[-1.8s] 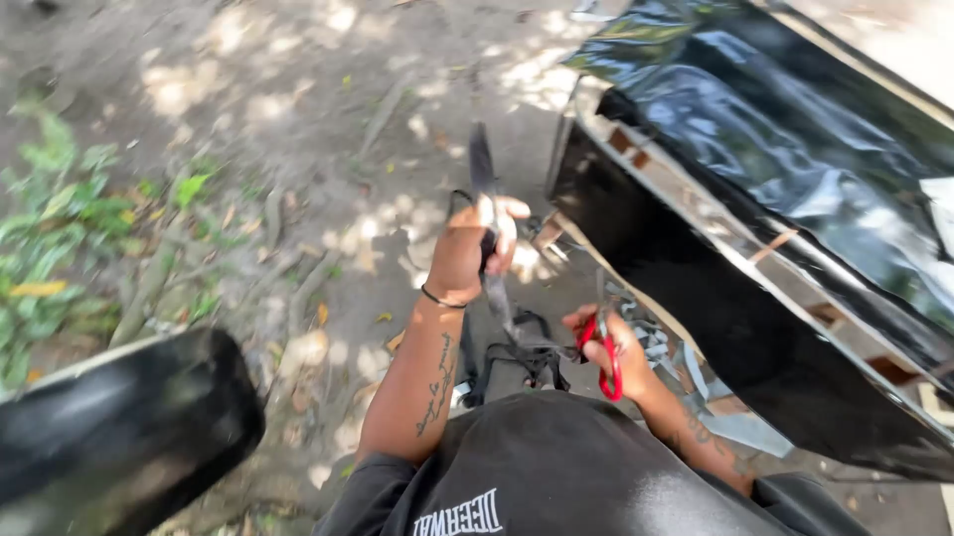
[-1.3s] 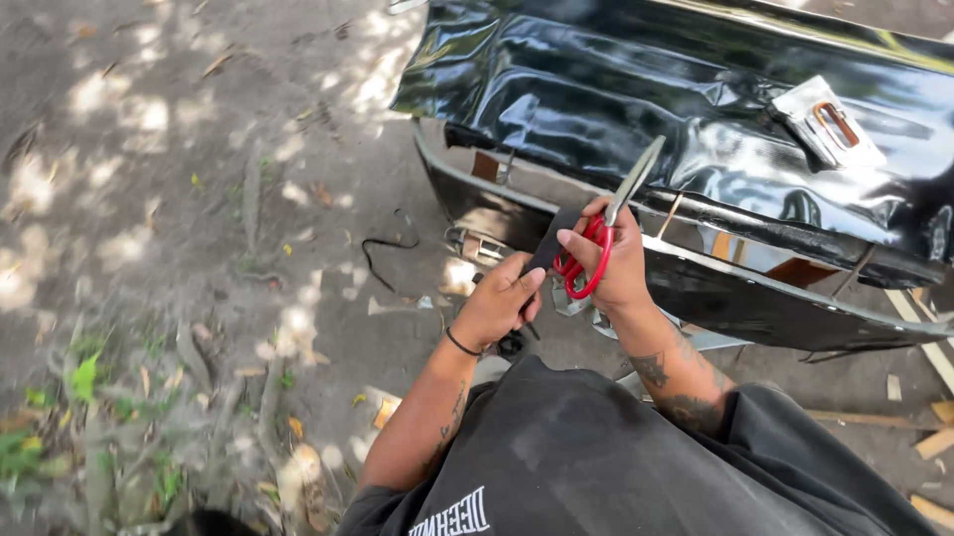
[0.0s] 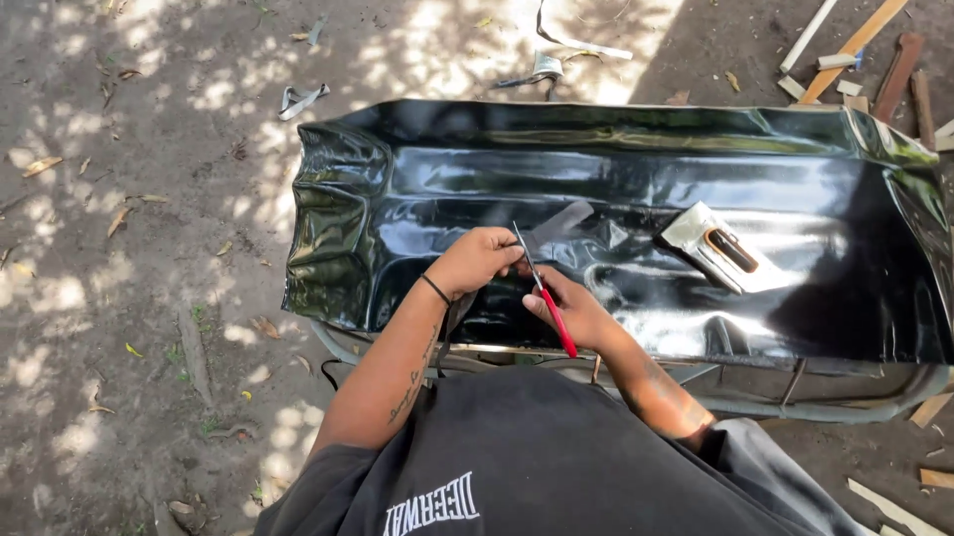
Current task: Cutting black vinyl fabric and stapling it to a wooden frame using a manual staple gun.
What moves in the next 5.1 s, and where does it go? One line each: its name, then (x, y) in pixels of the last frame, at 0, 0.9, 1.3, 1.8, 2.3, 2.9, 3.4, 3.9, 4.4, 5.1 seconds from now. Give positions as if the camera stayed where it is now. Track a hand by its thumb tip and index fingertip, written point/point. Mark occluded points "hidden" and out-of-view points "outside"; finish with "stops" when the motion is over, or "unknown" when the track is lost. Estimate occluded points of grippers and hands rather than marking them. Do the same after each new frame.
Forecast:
red-handled scissors: (544, 295) (550, 295) (561, 297) (569, 265) (606, 235) (581, 307) (558, 295) (557, 293) (556, 300) (628, 216)
long black strap: (499, 261) (490, 268) (493, 292) (497, 315) (523, 277) (516, 234) (516, 263) (519, 262) (517, 266) (401, 426)
left hand: (518, 249)/(522, 266) (526, 253)/(526, 263) (532, 271)/(532, 278) (535, 278)/(525, 266) (512, 282)/(518, 288) (505, 239)/(517, 244) (524, 257)/(532, 264) (527, 259)/(530, 270) (524, 263)/(526, 278) (366, 345)/(384, 361)
right hand: (525, 298)/(521, 273) (536, 304)/(533, 306) (535, 295)/(538, 285) (531, 277)/(545, 255) (566, 239)/(590, 216) (559, 312)/(552, 286) (537, 296)/(531, 277) (537, 295)/(531, 281) (545, 310)/(540, 316) (633, 234)/(650, 198)

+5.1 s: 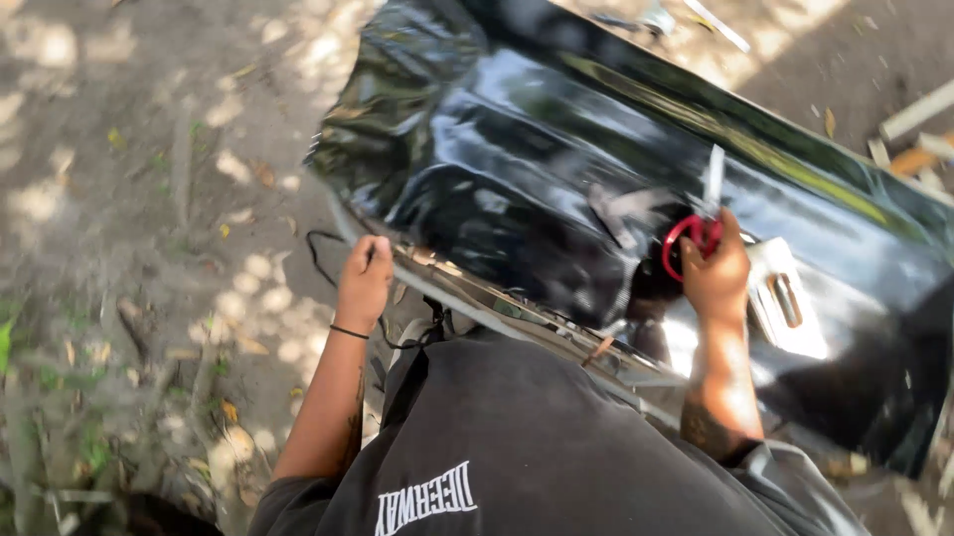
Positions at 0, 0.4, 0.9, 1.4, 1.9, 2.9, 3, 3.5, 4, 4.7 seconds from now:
red-handled scissors: (702, 223) (693, 240) (692, 234) stops
metal staple gun: (781, 298) (781, 298) (781, 298) (781, 298) (781, 298) (517, 222) (483, 201) (485, 138) (472, 145) (472, 145)
long black strap: (385, 331) (305, 447) outside hidden hidden hidden hidden hidden hidden hidden
short black strip: (610, 217) (610, 217) (610, 217) (610, 217) (610, 217) (610, 217) (610, 217) (597, 195) (544, 214) (517, 249)
left hand: (379, 239)/(390, 262) (226, 433)/(249, 416) outside unknown
right hand: (688, 241)/(723, 213) (682, 199)/(729, 210) (446, 298)/(457, 269) (449, 427)/(455, 400) (674, 344)/(677, 335) (508, 272)/(548, 235) (534, 247)/(552, 222) (588, 196)/(606, 188) (538, 221)/(552, 200) (524, 242)/(527, 235)

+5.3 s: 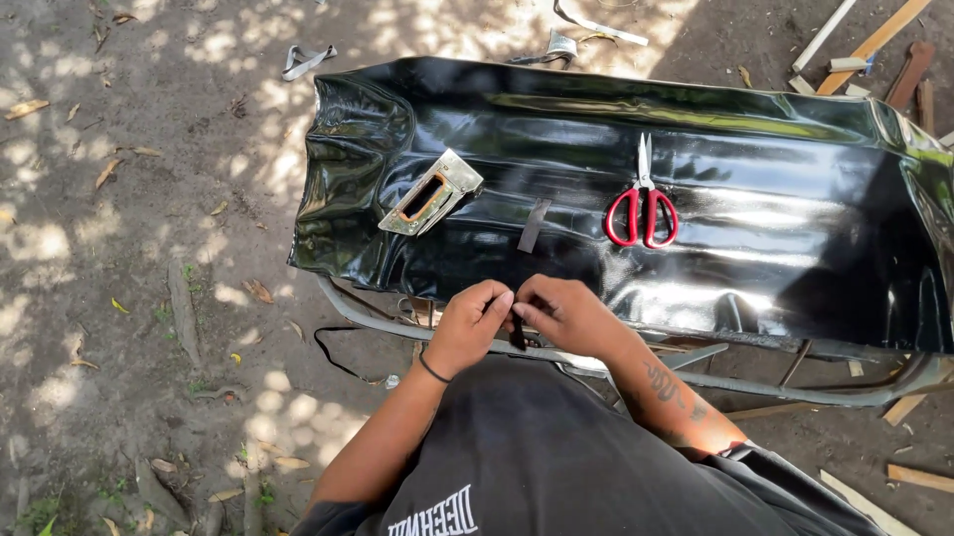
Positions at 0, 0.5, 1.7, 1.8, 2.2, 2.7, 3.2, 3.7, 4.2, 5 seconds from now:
short black strip: (517, 325) (512, 349) (280, 423) (302, 441) (390, 418) (408, 381) (405, 335) (407, 352) (412, 347) (418, 348)
short black strip: hidden hidden (513, 336) (465, 372) (422, 390) (441, 361) (431, 318) (416, 329) stops
left hand: (509, 292)/(517, 311) (504, 331)/(513, 350) (253, 410)/(264, 421) (279, 398)/(284, 407) (406, 422)/(406, 420) (411, 373)/(416, 391) (407, 333)/(416, 348) (403, 351)/(409, 347) (419, 348)/(419, 341) (419, 330)/(418, 327)
right hand: (520, 308)/(519, 304) (513, 342)/(518, 358) (543, 325)/(530, 342) (484, 352)/(485, 368) (429, 386)/(429, 400) (423, 375)/(422, 370) (428, 327)/(429, 321) (409, 336)/(418, 326) (415, 332)/(415, 326) (414, 331)/(410, 327)

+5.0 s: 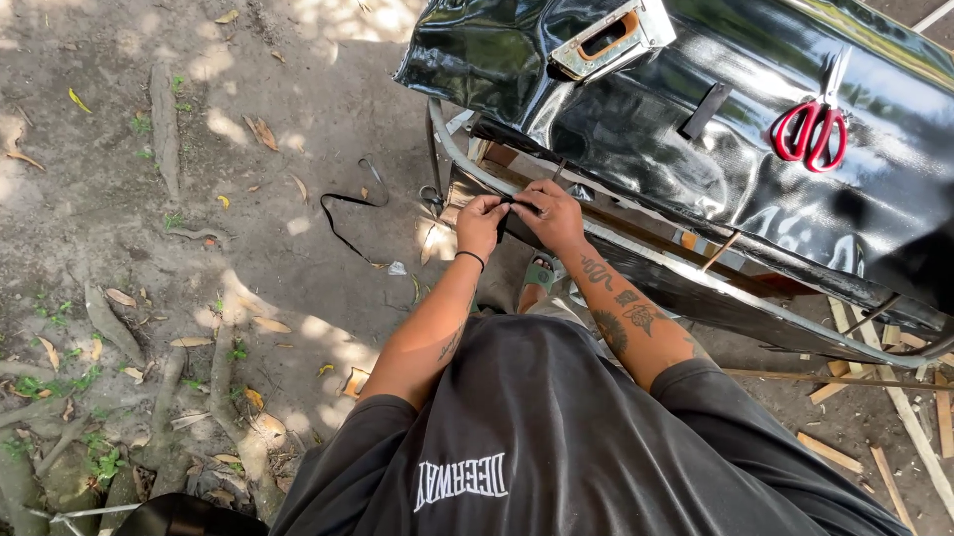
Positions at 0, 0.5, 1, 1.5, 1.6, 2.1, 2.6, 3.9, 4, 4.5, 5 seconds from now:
metal staple gun: (613, 39) (613, 39) (613, 39) (614, 32) (616, 32) (420, 220) (484, 234) (492, 229) stops
left hand: (507, 204)/(504, 201) (507, 201)/(500, 201) (478, 175)/(472, 164) (605, 70)/(601, 49) (603, 55)/(597, 54) (443, 242)/(442, 241) (489, 246)/(482, 240) (492, 241)/(485, 235) (483, 255)/(484, 227) (498, 249)/(491, 224) (505, 242)/(492, 225)
right hand: (519, 199)/(515, 194) (518, 199)/(514, 194) (511, 202)/(515, 188) (511, 199)/(523, 163) (510, 198)/(519, 169) (509, 206)/(519, 178) (508, 205)/(521, 174) stops

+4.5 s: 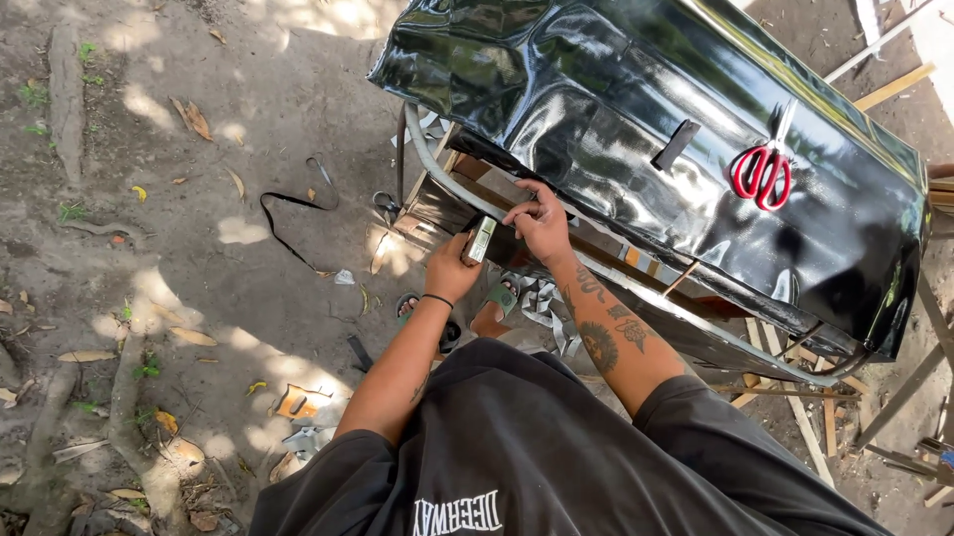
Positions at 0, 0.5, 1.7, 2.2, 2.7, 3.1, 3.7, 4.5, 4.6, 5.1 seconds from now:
metal staple gun: (479, 241) (476, 241) (421, 309) (807, 233) (818, 216) (851, 232) stops
short black strip: (675, 144) (675, 144) (675, 144) (675, 144) (675, 144) (675, 144) (675, 144) (807, 362) (824, 391) (911, 535)
left hand: (477, 259)/(470, 233) (483, 252)/(470, 233) (425, 331)/(414, 340) (782, 254)/(772, 237) (802, 221)/(809, 211) (641, 336)/(627, 312) (731, 276)/(714, 257) (757, 232)/(762, 214) (799, 318)/(807, 304) (898, 535)/(875, 531)
right hand: (523, 220)/(516, 181) (521, 218)/(514, 179) outside unknown

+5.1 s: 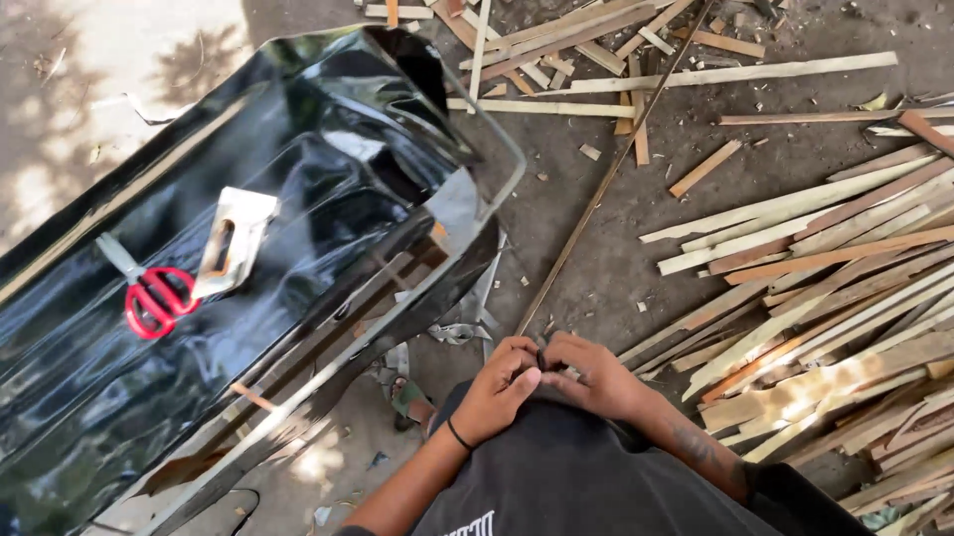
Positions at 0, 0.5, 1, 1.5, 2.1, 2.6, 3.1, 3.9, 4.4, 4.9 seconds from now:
short black strip: (540, 360) (619, 333) (540, 373) (520, 344) (545, 320) (476, 339) (505, 313) (414, 303) (420, 289) (419, 288)
short black strip: hidden hidden hidden hidden hidden (508, 261) (500, 293) (465, 245) (435, 252) (440, 264)
left hand: (539, 369)/(532, 383) (609, 341)/(616, 364) (540, 368)/(552, 385) (521, 337)/(535, 356) (535, 316)/(559, 328) (466, 376)/(489, 386) (516, 314)/(506, 307) (427, 299)/(432, 291) (428, 283)/(438, 284) (431, 287)/(437, 284)
right hand: (541, 375)/(541, 371) (621, 355)/(619, 352) (548, 372)/(548, 375) (525, 339)/(535, 344) (549, 327)/(550, 320) (531, 227)/(537, 253) (499, 277)/(503, 292) (483, 262)/(478, 257) (442, 261)/(438, 255) (441, 277)/(434, 265)

